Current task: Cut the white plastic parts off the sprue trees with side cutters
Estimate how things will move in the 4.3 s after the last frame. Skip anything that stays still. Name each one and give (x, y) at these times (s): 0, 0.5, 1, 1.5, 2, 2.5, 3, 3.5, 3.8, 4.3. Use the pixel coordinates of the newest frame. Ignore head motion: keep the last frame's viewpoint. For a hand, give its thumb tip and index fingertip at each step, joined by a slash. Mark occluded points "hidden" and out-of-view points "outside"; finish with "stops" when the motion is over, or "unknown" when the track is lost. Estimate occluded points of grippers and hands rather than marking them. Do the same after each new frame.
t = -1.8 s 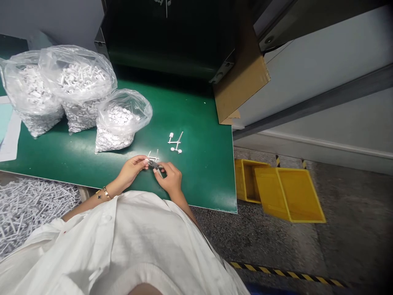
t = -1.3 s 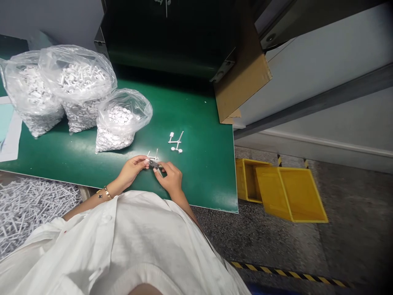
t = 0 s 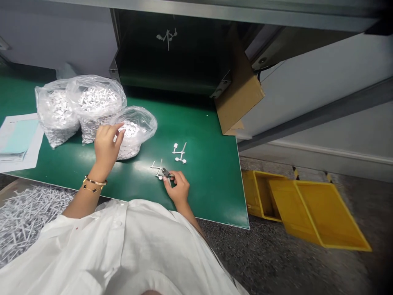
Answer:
black-handled side cutters: (169, 176) (180, 173) (178, 173) (178, 173) (165, 177) (165, 178) (164, 179) (165, 175) stops
white plastic sprue tree: (158, 168) (157, 167) (161, 166) (156, 173) (161, 179) (160, 180) stops
small oblong white plastic part: hidden hidden hidden hidden hidden hidden hidden (151, 170) (140, 150) (96, 108)
left hand: (127, 133)/(127, 126) (162, 181)/(163, 180) (154, 174)/(157, 170) (151, 167)/(150, 165) (154, 170)/(152, 168) (154, 171)/(153, 169) (153, 172)/(152, 170) (151, 171)/(150, 169) (138, 156)/(138, 155) (107, 113)/(100, 104)
right hand: (166, 176)/(168, 174) (175, 173)/(176, 172) (173, 173)/(175, 171) (173, 173)/(175, 170) (162, 178)/(163, 172) (162, 179)/(161, 173) (160, 179)/(160, 174) (163, 177)/(163, 173) stops

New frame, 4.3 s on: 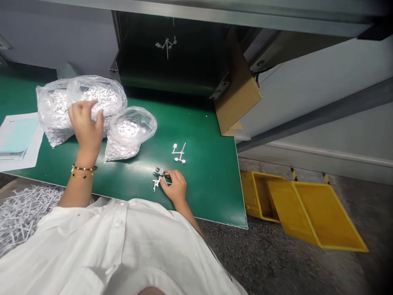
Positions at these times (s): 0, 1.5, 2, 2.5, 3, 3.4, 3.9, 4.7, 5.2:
black-handled side cutters: (163, 174) (183, 172) (165, 170) (165, 173) (163, 173) (163, 174) (160, 174) (160, 173) (171, 172)
white plastic sprue tree: (180, 153) (169, 149) (162, 154) (165, 161) (163, 163) (161, 163) (172, 153) stops
left hand: (107, 113)/(101, 103) (162, 156)/(163, 154) (155, 163)/(157, 160) (155, 168)/(158, 165) (154, 168)/(157, 166) (152, 169)/(156, 167) (150, 169)/(154, 167) (152, 170)/(155, 168) (150, 166)/(154, 162)
right hand: (162, 176)/(164, 172) (179, 171)/(180, 169) (164, 173)/(166, 169) (163, 175)/(165, 169) (161, 175)/(163, 169) (160, 176)/(162, 171) (161, 176)/(162, 171) (160, 176)/(160, 169) (168, 175)/(169, 169)

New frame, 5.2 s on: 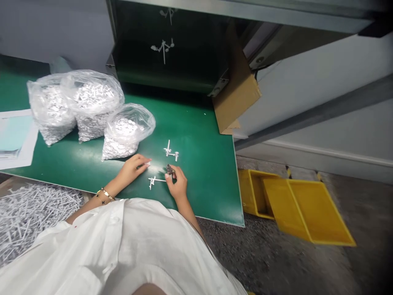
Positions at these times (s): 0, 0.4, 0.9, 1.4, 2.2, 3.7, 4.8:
black-handled side cutters: (170, 172) (174, 174) (177, 173) (186, 169) (183, 173) (167, 170) (165, 172)
white plastic sprue tree: (170, 152) (170, 152) (170, 152) (170, 152) (164, 151) (155, 163) (157, 165)
small white plastic part: (149, 165) (65, 112) (37, 93) hidden hidden hidden hidden
left hand: (149, 166)/(153, 161) (74, 117)/(67, 108) (46, 99)/(37, 91) (160, 152)/(163, 148) (164, 159)/(166, 158) (160, 165)/(157, 165) (159, 167)/(156, 167)
right hand: (167, 174)/(168, 168) (174, 177)/(171, 169) (176, 175)/(172, 172) (182, 171)/(175, 173) (179, 171)/(174, 172) (165, 171)/(168, 164) (165, 172)/(169, 172)

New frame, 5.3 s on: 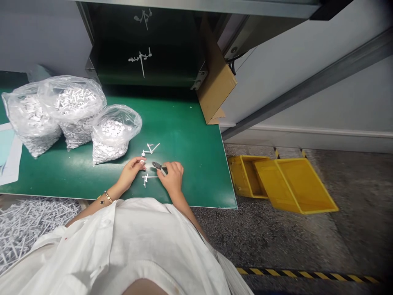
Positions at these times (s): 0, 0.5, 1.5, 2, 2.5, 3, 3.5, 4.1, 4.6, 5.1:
white plastic sprue tree: (150, 149) (150, 155) (148, 168) (153, 171) stops
small oblong white plastic part: hidden hidden hidden hidden hidden hidden (146, 162) (134, 156) (34, 85) hidden

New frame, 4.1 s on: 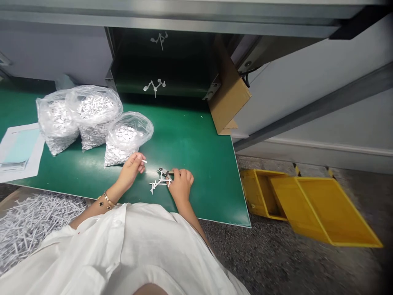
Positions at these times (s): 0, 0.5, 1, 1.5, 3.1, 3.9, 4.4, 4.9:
black-handled side cutters: (165, 172) (166, 173) (166, 172) (167, 170) (171, 174) (170, 175) (166, 176) (200, 181)
small oblong white plastic part: (144, 161) (66, 93) hidden hidden hidden hidden hidden hidden
left hand: (142, 155)/(143, 160) (66, 92)/(74, 100) (58, 102)/(58, 94) (128, 133)/(125, 123) unknown
right hand: (169, 176)/(172, 172) (170, 176)/(172, 172) (170, 176)/(172, 171) (170, 175)/(172, 171) (169, 177)/(172, 172) (169, 177)/(171, 172) (170, 179)/(170, 173) (199, 184)/(201, 179)

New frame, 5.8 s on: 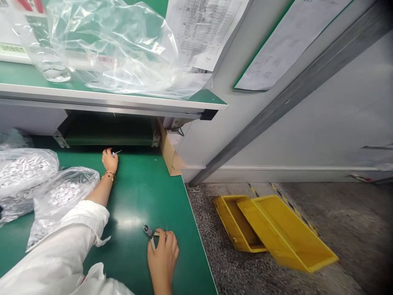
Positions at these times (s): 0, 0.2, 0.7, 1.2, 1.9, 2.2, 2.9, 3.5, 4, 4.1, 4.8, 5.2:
black-handled side cutters: (151, 235) (150, 232) (148, 234) (140, 230) (132, 229) (132, 229) (132, 230) (133, 234) (132, 234) (133, 234) (132, 233) (132, 229)
white plastic sprue tree: (115, 152) (123, 166) (126, 229) (125, 224) (131, 227) (133, 229) (137, 222) (129, 208) (129, 208) (129, 208) (121, 202) (116, 217)
small white plastic part: hidden hidden hidden hidden hidden hidden (121, 229) (102, 218) (5, 181) (12, 172) hidden hidden
left hand: (115, 155)/(112, 149) (119, 170)/(123, 161) (121, 232)/(118, 216) (115, 228)/(117, 226) (116, 230)/(120, 225) (118, 231)/(122, 227) (119, 233)/(123, 227) (99, 227)/(102, 223) (14, 185)/(8, 178) (18, 175)/(11, 169) (119, 214)/(121, 212) (121, 229)/(121, 226)
right hand: (156, 241)/(157, 232) (154, 241)/(155, 232) (151, 242)/(152, 232) (146, 239)/(146, 226) (133, 231)/(133, 222) (134, 230)/(133, 221) (137, 232)/(138, 230) (137, 234)/(138, 234) (137, 234)/(137, 234) (137, 234)/(136, 234) (137, 233)/(136, 232) (137, 230)/(138, 225)

